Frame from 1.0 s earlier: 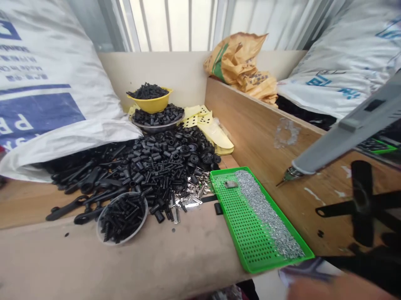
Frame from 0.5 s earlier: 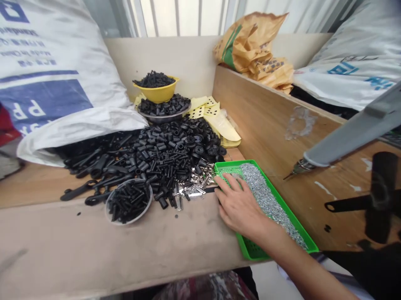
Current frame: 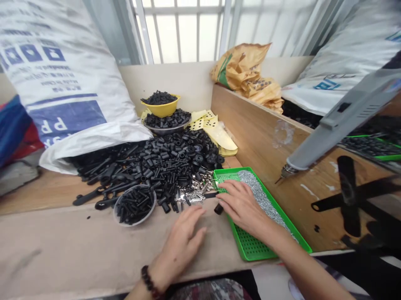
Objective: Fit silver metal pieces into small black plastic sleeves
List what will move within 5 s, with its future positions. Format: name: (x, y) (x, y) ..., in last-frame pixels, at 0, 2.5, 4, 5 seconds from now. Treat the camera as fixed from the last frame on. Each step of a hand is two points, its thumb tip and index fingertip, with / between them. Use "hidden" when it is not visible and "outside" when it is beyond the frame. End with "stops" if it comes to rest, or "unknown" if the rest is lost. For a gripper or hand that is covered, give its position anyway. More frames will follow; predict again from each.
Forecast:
clear plastic bowl of black pins: (135, 205) (127, 169) (168, 136) (170, 141)
heap of black plastic handle parts: (110, 171) (110, 171) (110, 171) (131, 177)
left hand: (204, 228)/(207, 212) (110, 172)/(113, 178) (157, 137)/(157, 139) (129, 157)/(136, 154)
right hand: (221, 200)/(216, 202) (171, 191)/(167, 191) (165, 156)/(162, 153) (147, 153)/(142, 155)

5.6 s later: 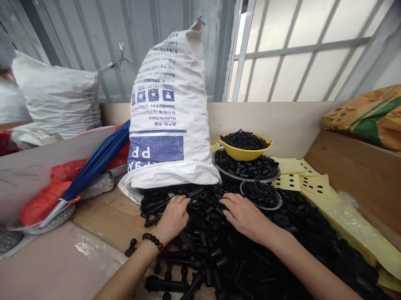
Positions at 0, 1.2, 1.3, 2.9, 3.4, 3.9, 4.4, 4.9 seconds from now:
heap of black plastic handle parts: (191, 229) (188, 234) (187, 233) (182, 213) (189, 219) (197, 225) (190, 216) (185, 219)
left hand: (183, 212)/(190, 200) (175, 269)/(179, 229) (179, 269)/(182, 229) (152, 188)/(152, 178) unknown
right hand: (225, 210)/(217, 204) (203, 244)/(195, 241) (205, 243)/(197, 240) (180, 181)/(183, 172) unknown

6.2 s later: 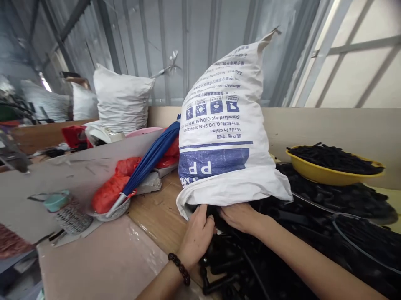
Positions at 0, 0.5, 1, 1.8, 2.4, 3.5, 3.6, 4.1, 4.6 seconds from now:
heap of black plastic handle parts: (235, 254) (236, 234) (251, 252) (260, 263) (298, 260) outside (321, 299) outside outside
left hand: (209, 217)/(213, 200) (206, 188)/(207, 176) (238, 200)/(241, 191) (234, 218)/(228, 203) (264, 230)/(244, 197) outside outside outside unknown

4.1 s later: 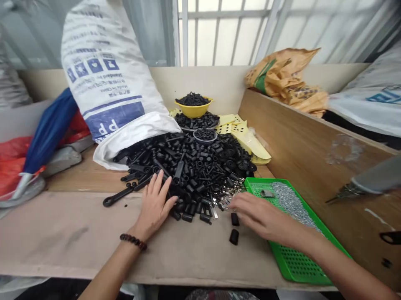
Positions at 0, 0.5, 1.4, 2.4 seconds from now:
grey thumb guard: (268, 194) (268, 194) (268, 194) (250, 210)
small black plastic sleeve: (234, 237) (228, 228) (223, 224) hidden
left hand: (174, 196)/(172, 178) (220, 234)/(224, 236) (219, 229)/(219, 227) (252, 210)/(252, 214)
right hand: (239, 211)/(226, 212) (240, 223)/(228, 220) (230, 214)/(220, 213) (264, 200)/(252, 206)

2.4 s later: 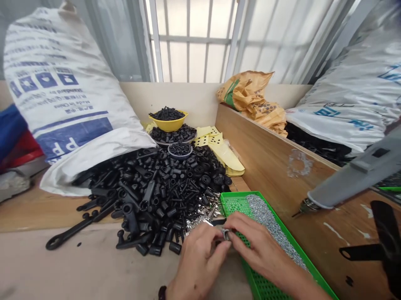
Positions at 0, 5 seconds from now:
grey thumb guard: (226, 235) (200, 296)
right hand: (232, 229)/(223, 234) (207, 283)/(191, 260)

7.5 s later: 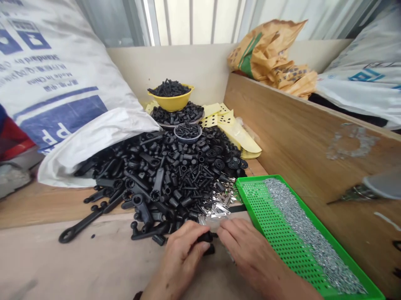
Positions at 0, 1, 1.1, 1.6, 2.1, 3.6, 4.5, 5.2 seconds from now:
grey thumb guard: hidden (238, 248) (235, 247) (232, 236) (282, 251) (242, 273) (232, 296) (227, 288)
small black plastic sleeve: (206, 238) (221, 235) (219, 235) (215, 221) (253, 229) (223, 259) (212, 270) (208, 275)
left hand: (206, 242)/(215, 234) (217, 238)/(228, 231) (212, 236)/(224, 230) (218, 221)/(224, 222) (260, 227)/(257, 231) (229, 266)/(237, 256) (216, 273)/(221, 272) (205, 282)/(216, 271)
right hand: (234, 241)/(217, 235) (233, 237)/(216, 237) (226, 237)/(214, 239) (230, 228)/(217, 224) (277, 245)/(253, 233) (234, 266)/(221, 268) (227, 298)/(218, 286) (218, 284)/(211, 287)

